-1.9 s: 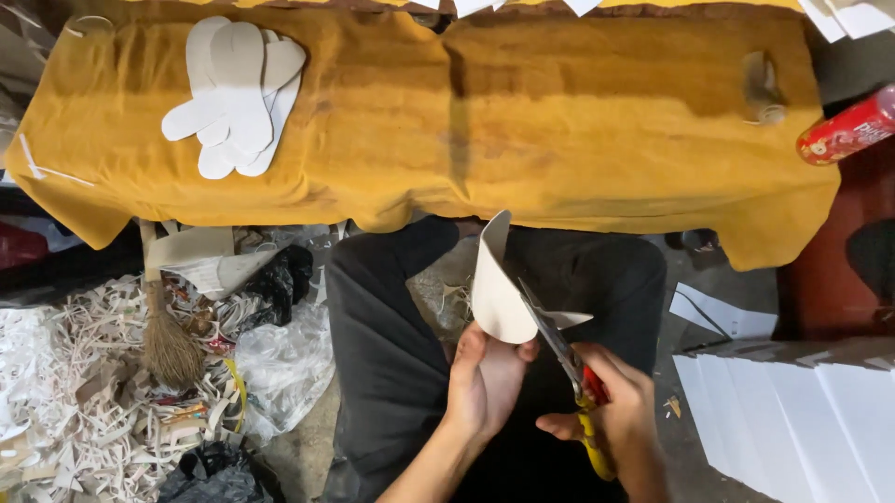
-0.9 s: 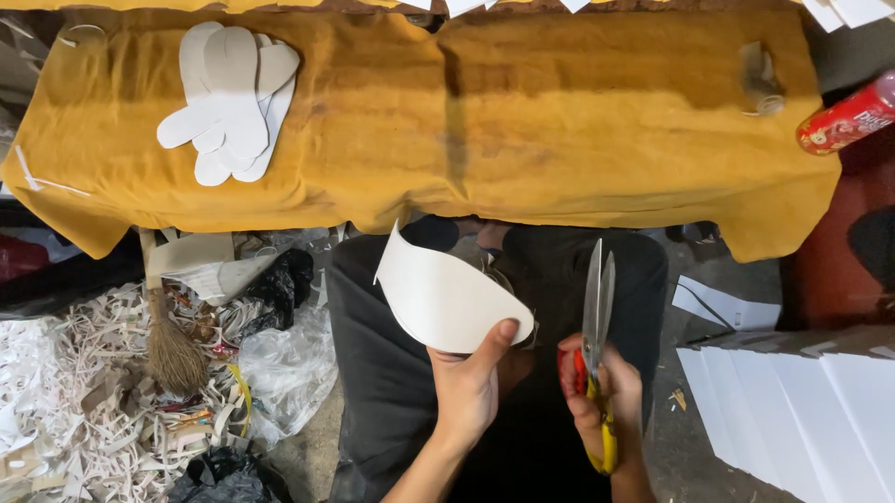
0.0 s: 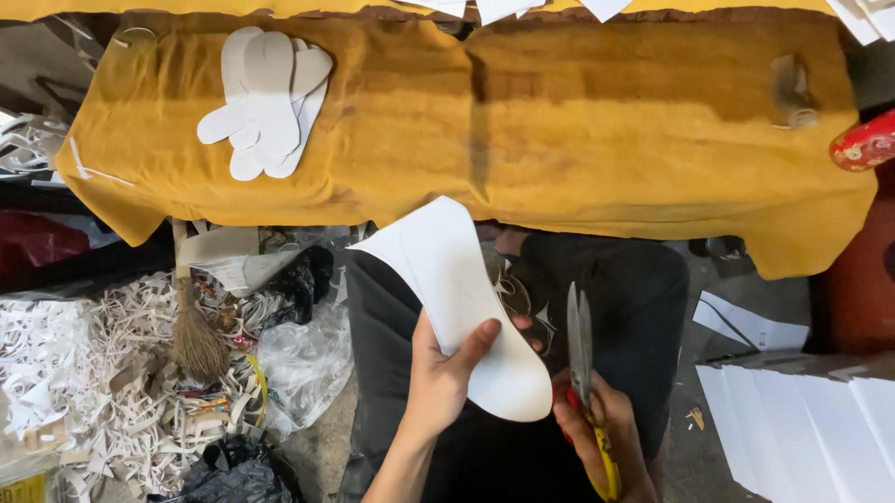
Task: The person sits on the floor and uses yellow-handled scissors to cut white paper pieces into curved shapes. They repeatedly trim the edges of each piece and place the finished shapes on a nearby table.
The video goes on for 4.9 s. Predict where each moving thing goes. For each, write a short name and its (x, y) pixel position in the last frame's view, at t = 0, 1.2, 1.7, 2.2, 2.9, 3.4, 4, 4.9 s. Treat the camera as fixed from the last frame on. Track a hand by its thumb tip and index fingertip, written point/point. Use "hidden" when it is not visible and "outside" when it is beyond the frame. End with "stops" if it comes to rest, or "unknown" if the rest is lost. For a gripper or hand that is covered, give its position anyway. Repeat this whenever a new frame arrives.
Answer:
yellow and red handled scissors: (585, 391) (608, 315) (620, 361) (580, 396) (577, 394) (589, 401) (587, 399) (605, 394)
white insole-shaped paper piece: (459, 300) (514, 328) (499, 348) (511, 360) (500, 352) (505, 352) (507, 355) (525, 366)
left hand: (496, 321)/(497, 300) (555, 478)/(577, 481) (513, 337)/(480, 356) (526, 348)/(524, 338) (531, 342)/(541, 347) (537, 344)/(544, 350) (540, 345)/(521, 370) (558, 365)/(526, 385)
right hand: (553, 399)/(552, 390) (564, 328)/(574, 310) (585, 383)/(583, 342) (556, 436)/(564, 381) (544, 424)/(564, 376) (554, 447)/(580, 378) (554, 442)/(580, 381) (571, 453)/(602, 378)

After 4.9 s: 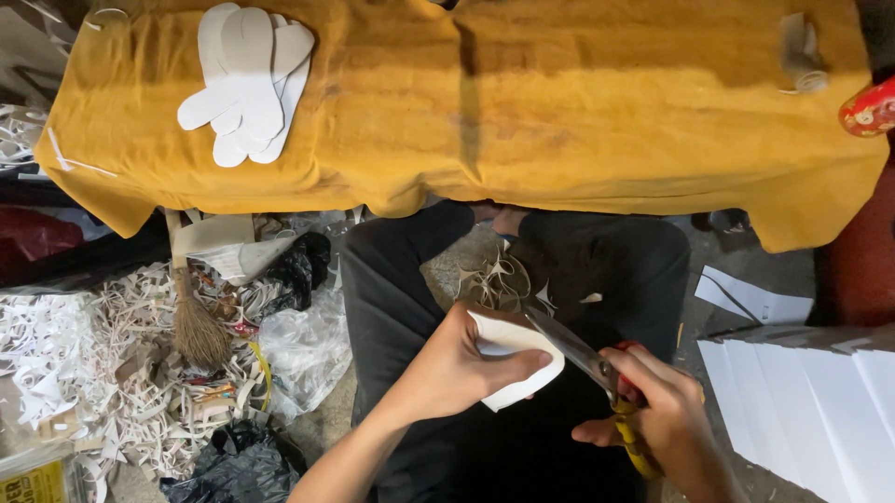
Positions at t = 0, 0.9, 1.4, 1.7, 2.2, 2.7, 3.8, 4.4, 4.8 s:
yellow and red handled scissors: (604, 377) (583, 383) (580, 383) (601, 378) (589, 323) (565, 353) (543, 375) (566, 382) (574, 385)
white insole-shaped paper piece: (517, 355) (503, 341) (509, 343) (510, 344) (497, 318) (455, 308) (449, 316) (452, 302) (459, 294)
left hand: (552, 353)/(518, 374) (536, 339)/(520, 359) (542, 335)/(503, 360) (538, 337)/(536, 348) (526, 333)/(454, 275) (510, 326)/(503, 302) (513, 316)/(499, 294) (535, 328)/(522, 316) (542, 336)/(532, 322)
right hand: (570, 437)/(601, 361) (546, 435)/(574, 359) (545, 429)/(572, 367) (563, 417)/(589, 360) (552, 332)/(552, 337) (530, 358)/(525, 355) (515, 408)/(528, 353) (526, 419)/(547, 354) (537, 425)/(558, 360)

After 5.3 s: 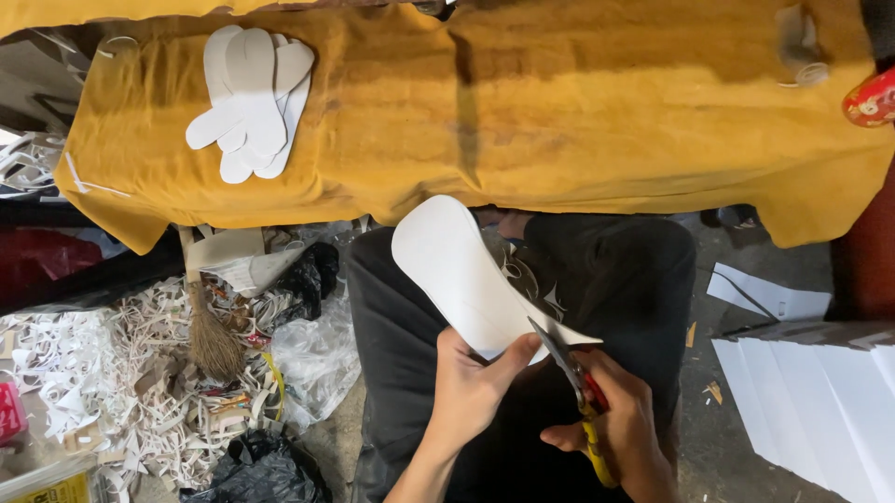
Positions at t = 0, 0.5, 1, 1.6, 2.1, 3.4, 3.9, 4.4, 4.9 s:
yellow and red handled scissors: (578, 387) (577, 390) (561, 390) (567, 384) (565, 380) (572, 312) (574, 307) (572, 318) (586, 313)
white insole-shaped paper piece: (464, 284) (475, 287) (431, 259) (455, 257) (474, 265) (226, 88) stops
white paper piece with traced outline: hidden hidden hidden hidden hidden outside outside outside (516, 301)
left hand: (536, 336)/(528, 350) (514, 326)/(511, 335) (496, 314)/(511, 325) (515, 315)/(517, 339) (519, 317)/(522, 344) (247, 83)/(260, 62) outside outside (515, 361)/(520, 325)
right hand: (538, 435)/(566, 363) (540, 439)/(559, 375) (524, 440)/(541, 360) (532, 428)/(550, 367) (540, 423)/(550, 396) (568, 311)/(548, 314) (567, 309)/(547, 315) (561, 317)/(545, 320) (543, 329)/(550, 288)

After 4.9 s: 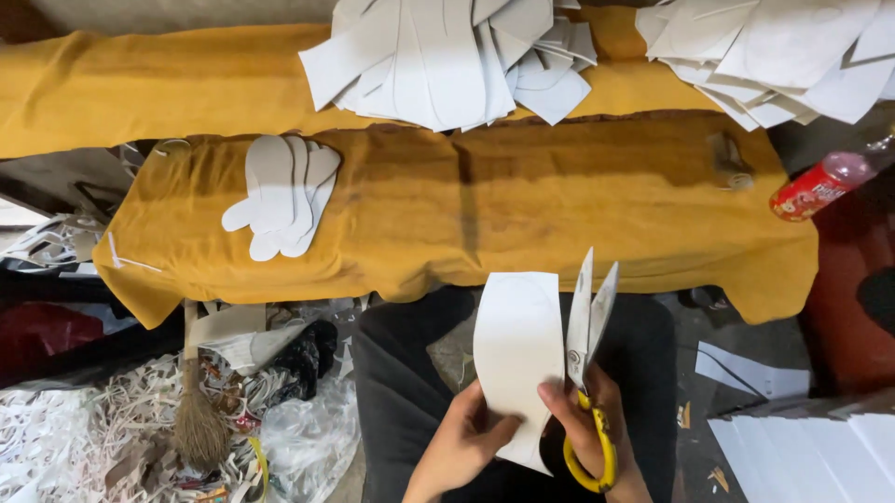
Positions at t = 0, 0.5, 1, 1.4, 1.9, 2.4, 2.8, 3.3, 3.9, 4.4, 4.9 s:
yellow and red handled scissors: (580, 370) (574, 425) (566, 445) (566, 446) (571, 446) (571, 448) (574, 449) (583, 441) (592, 440) (581, 426) (565, 427)
white paper piece with traced outline: (519, 361) (483, 384) (494, 392) (496, 395) (514, 407) (508, 408) (515, 418) (510, 428) (484, 438) (493, 351) (461, 353)
left hand: (521, 415)/(523, 382) (491, 376)/(484, 385) (511, 382)/(507, 384) (505, 375)/(485, 415) (529, 394)/(511, 426) (519, 380)/(496, 415) (530, 393)/(515, 423) (539, 404)/(528, 419) (527, 419)/(513, 429) (499, 427)/(512, 418) (529, 375)/(509, 352)
right hand: (544, 384)/(547, 350) (550, 448)/(551, 416) (540, 472)/(558, 450) (539, 475)/(551, 434) (544, 485)/(549, 425) (539, 489)/(552, 436) (545, 488)/(556, 428) (552, 495)/(571, 412) (564, 502)/(585, 429) (544, 475)/(571, 407) (530, 472)/(548, 415)

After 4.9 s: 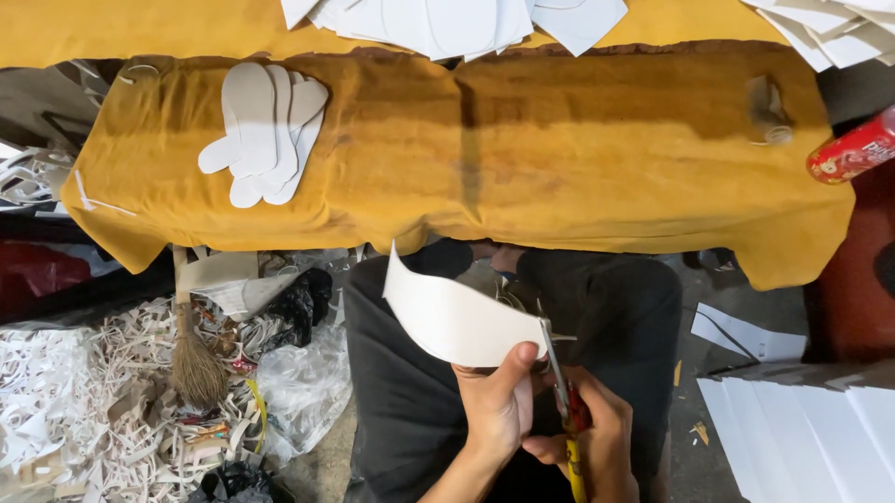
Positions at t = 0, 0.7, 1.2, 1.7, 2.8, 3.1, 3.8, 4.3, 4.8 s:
yellow and red handled scissors: (562, 395) (570, 406) (573, 411) (580, 407) (558, 391) (598, 408) (571, 423) (582, 418) (595, 420)
white paper piece with traced outline: (454, 316) (455, 324) (427, 315) (435, 307) (507, 399) (495, 404) (504, 391) (509, 397) (514, 405)
left hand: (528, 343)/(507, 317) (518, 356)/(495, 319) (525, 362)/(510, 344) (521, 360)/(499, 326) (523, 418)/(505, 371) (489, 366)/(497, 360) (510, 367)/(509, 362) (518, 375)/(519, 368) (527, 374)/(530, 365)
right hand: (523, 440)/(545, 380) (535, 449)/(559, 382) (536, 455)/(555, 376) (537, 449)/(570, 384) (528, 399)/(534, 400) (570, 439)/(574, 388) (536, 474)/(563, 394) (542, 457)/(575, 395) (558, 460)/(594, 402)

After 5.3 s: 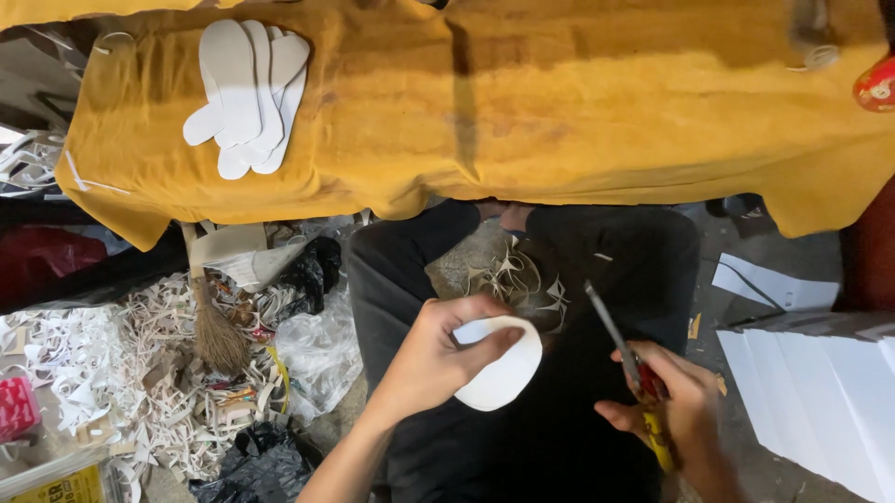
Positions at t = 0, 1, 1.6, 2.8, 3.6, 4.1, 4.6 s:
yellow and red handled scissors: (636, 377) (562, 342) (565, 320) (553, 382) (563, 383) (557, 393) (549, 386)
white paper piece with traced outline: (499, 362) (441, 273) (491, 309) (457, 311) (483, 351) (473, 351) (483, 349)
left hand: (513, 333)/(517, 335) (464, 306)/(460, 274) (452, 339)/(400, 328) (460, 314)/(428, 291) (494, 346)/(515, 354) (487, 335)/(511, 352) (493, 336)/(519, 343)
right hand: (594, 401)/(619, 360) (528, 358)/(527, 354) (535, 345)/(534, 342) (529, 402)/(549, 405) (533, 423)/(543, 361) (524, 432)/(532, 355) (525, 429)/(532, 393)

